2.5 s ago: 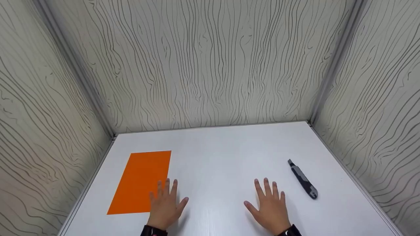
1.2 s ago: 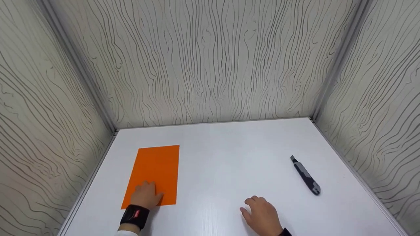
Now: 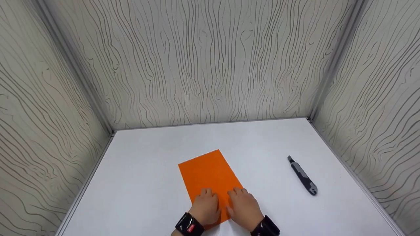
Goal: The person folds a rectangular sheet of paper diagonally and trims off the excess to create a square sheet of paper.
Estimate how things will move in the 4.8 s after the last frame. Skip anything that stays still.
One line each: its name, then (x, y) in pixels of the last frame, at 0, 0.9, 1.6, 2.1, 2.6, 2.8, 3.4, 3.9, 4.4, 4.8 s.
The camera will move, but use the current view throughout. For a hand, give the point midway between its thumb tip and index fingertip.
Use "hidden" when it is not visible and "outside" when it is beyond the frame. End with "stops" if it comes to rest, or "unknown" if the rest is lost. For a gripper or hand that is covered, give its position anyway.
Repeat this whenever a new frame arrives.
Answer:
orange sheet of paper: (211, 184) (222, 190) (223, 192) (223, 191) (223, 191) (222, 190) (219, 186) (218, 182) stops
left hand: (222, 208) (225, 208) (228, 210) (227, 210) (226, 212) (225, 210) (218, 203) (216, 203) (221, 204) (221, 186)
right hand: (232, 206) (236, 217) (240, 217) (241, 217) (241, 212) (240, 210) (243, 208) (245, 209) (251, 202) (253, 195)

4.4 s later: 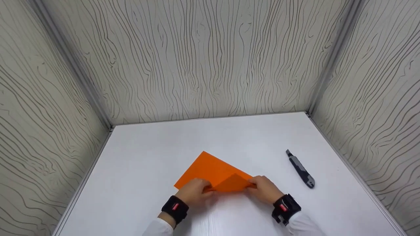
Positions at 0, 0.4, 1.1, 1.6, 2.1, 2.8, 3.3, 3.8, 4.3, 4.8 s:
left hand: (220, 197) (219, 180) (229, 187) stops
right hand: (250, 195) (251, 188) (247, 182) (246, 181) (241, 177) (233, 196) (233, 197) (234, 199) stops

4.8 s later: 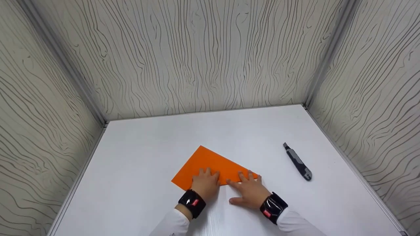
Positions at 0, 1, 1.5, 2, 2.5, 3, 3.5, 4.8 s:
left hand: (224, 183) (224, 183) (225, 184) (222, 192) (227, 196) (232, 198) (232, 201) (238, 201)
right hand: (233, 196) (234, 196) (235, 196) (234, 197) (234, 196) (234, 197) (245, 194) (244, 194)

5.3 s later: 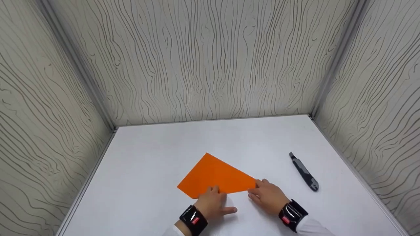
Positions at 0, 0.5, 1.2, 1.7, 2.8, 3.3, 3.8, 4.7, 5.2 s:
orange sheet of paper: (215, 177) (214, 178) (214, 178) (215, 178) (218, 178) (228, 175) (231, 176) (235, 179) (233, 179)
left hand: (235, 211) (225, 213) (222, 215) (221, 216) (220, 216) (222, 202) (223, 193) (228, 192) (228, 192)
right hand: (253, 199) (256, 201) (259, 201) (259, 201) (261, 207) (263, 221) (260, 230) (259, 197) (249, 177)

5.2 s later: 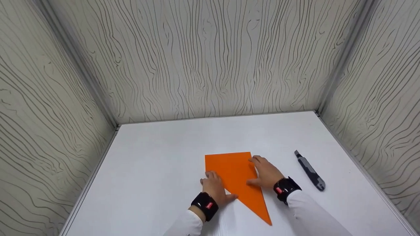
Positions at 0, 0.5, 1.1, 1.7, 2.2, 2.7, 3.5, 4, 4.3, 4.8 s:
orange sheet of paper: (237, 178) (234, 178) (234, 177) (235, 178) (238, 179) (241, 177) (240, 173) stops
left hand: (232, 192) (232, 192) (234, 189) (229, 184) (218, 173) (216, 169) (228, 172) (228, 173) (228, 172) (225, 172)
right hand: (252, 176) (246, 176) (245, 177) (244, 177) (247, 174) (251, 171) (253, 168) (257, 162) (259, 163) (257, 168)

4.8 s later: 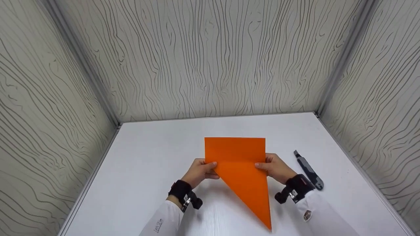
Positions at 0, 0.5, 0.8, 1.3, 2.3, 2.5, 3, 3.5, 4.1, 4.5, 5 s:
orange sheet of paper: (241, 170) (241, 171) (241, 168) (238, 160) (247, 170) (246, 170) (246, 175) (244, 183) (241, 186) (239, 183) (239, 183)
left hand: (225, 170) (219, 166) (218, 165) (216, 156) (217, 157) (215, 160) (223, 165) (228, 180) (228, 181) (228, 179) (231, 177)
right hand: (256, 167) (256, 166) (257, 165) (255, 157) (258, 157) (259, 159) (257, 164) (257, 171) (258, 173) (257, 170) (244, 172)

